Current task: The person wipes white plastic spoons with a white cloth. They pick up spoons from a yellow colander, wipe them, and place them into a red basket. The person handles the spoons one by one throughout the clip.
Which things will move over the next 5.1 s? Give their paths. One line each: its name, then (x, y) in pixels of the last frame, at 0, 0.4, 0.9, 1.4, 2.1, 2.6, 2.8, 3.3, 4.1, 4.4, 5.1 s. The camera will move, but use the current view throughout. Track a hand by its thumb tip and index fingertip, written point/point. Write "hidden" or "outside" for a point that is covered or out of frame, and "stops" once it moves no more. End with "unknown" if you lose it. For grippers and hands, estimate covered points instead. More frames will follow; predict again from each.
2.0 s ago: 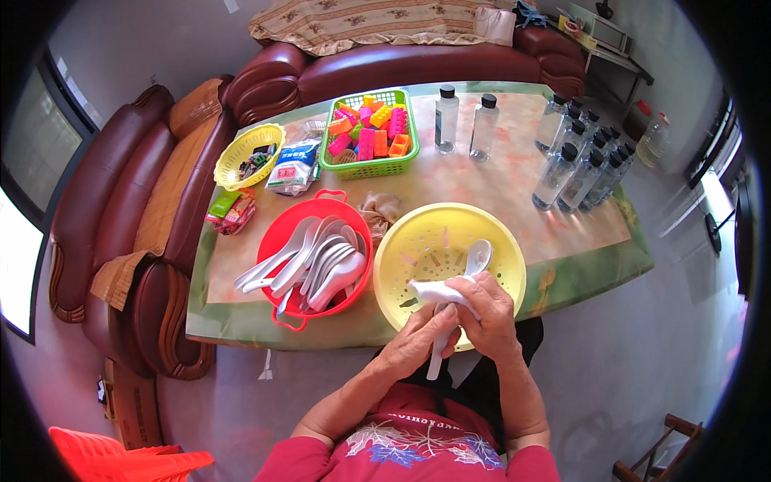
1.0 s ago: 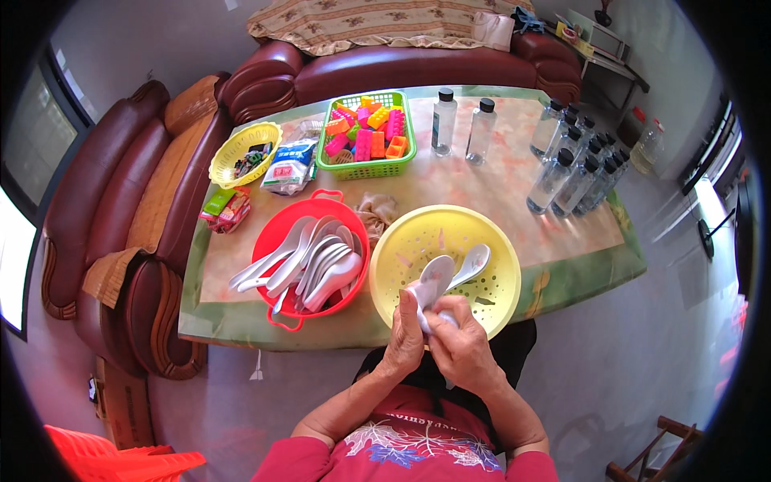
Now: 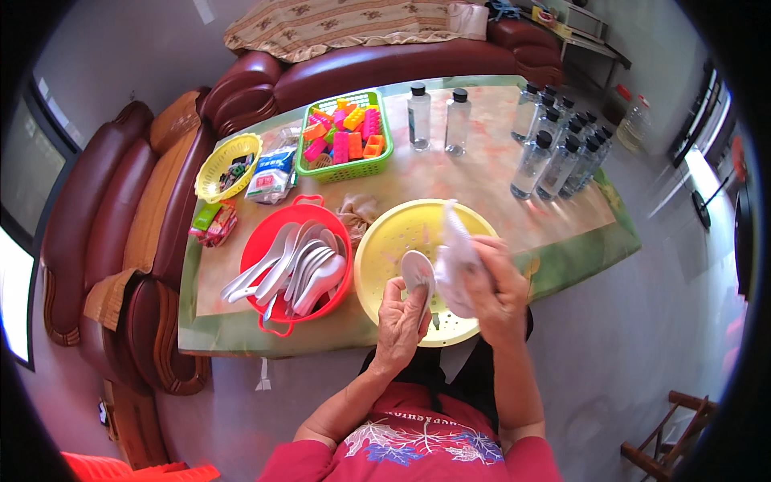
white cloth: (457, 263) (403, 268) (425, 311) (434, 303) (428, 328) (452, 325) (472, 317) (505, 313) (510, 317) (509, 319) (493, 266)
white plastic spoon: (418, 283) (411, 282) (402, 280) (417, 278) (297, 249) (296, 259) stops
white plastic spoon: (457, 258) (457, 258) (457, 258) (457, 258) (457, 258) (457, 258) (457, 258) (457, 258) (450, 259) (441, 241) (438, 261)
left hand: (417, 284)/(425, 290) (404, 287)/(402, 266) (400, 286)/(415, 267) (415, 274)/(435, 264) (303, 251)/(302, 239) (307, 267)/(287, 242) (307, 263)/(284, 237) (436, 281)/(428, 272) (435, 281)/(424, 281) (421, 263)/(415, 259) (421, 287)/(434, 287)
right hand: (468, 268)/(464, 250) (417, 297)/(419, 276) (417, 302)/(415, 290) (424, 294)/(419, 287) (424, 341)/(424, 337) (453, 332)/(446, 311) (473, 325)/(467, 305) (508, 317)/(502, 303) (512, 323)/(507, 308) (512, 323)/(508, 310) (487, 277)/(499, 256)

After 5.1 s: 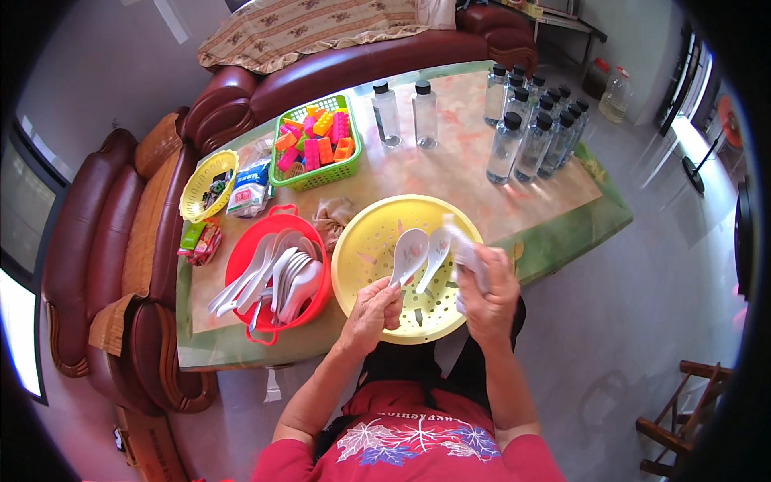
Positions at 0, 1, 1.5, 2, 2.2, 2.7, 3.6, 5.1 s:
white cloth: (466, 257) (412, 243) (388, 284) (439, 254) (399, 267) (432, 255) (444, 279) (447, 266)
white plastic spoon: (407, 258) (404, 276) (424, 257) (421, 279) (405, 290) (415, 281) hidden hidden
left hand: (398, 284)/(413, 283) (394, 282)/(407, 304) (374, 284)/(411, 294) (413, 299)/(425, 293) (410, 298)/(419, 294) (407, 304)/(415, 295) (426, 309)/(434, 321) (418, 303)/(433, 293)
right hand: (461, 269)/(470, 246) (419, 259)/(416, 241) (405, 300)/(398, 274) (440, 259)/(440, 243) (417, 283)/(410, 264) (440, 243)/(443, 245) (458, 271)/(434, 263) (455, 265)/(451, 245)

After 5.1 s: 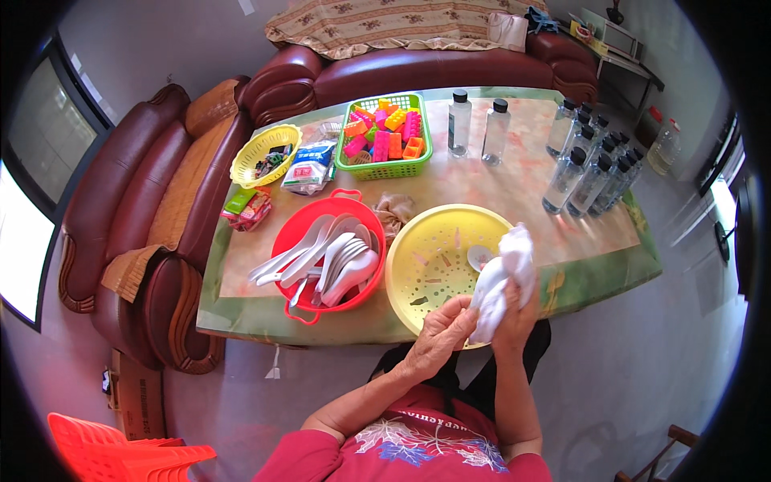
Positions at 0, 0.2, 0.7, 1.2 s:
white cloth: (502, 280) (496, 282) (461, 278) (446, 323)
left hand: (468, 310)/(482, 303) (465, 301)/(472, 284) (453, 299)/(464, 278) (426, 284)/(456, 280)
right hand: (511, 279)/(509, 260) (521, 264)/(506, 256) (457, 301)/(471, 264) (457, 331)/(454, 314)

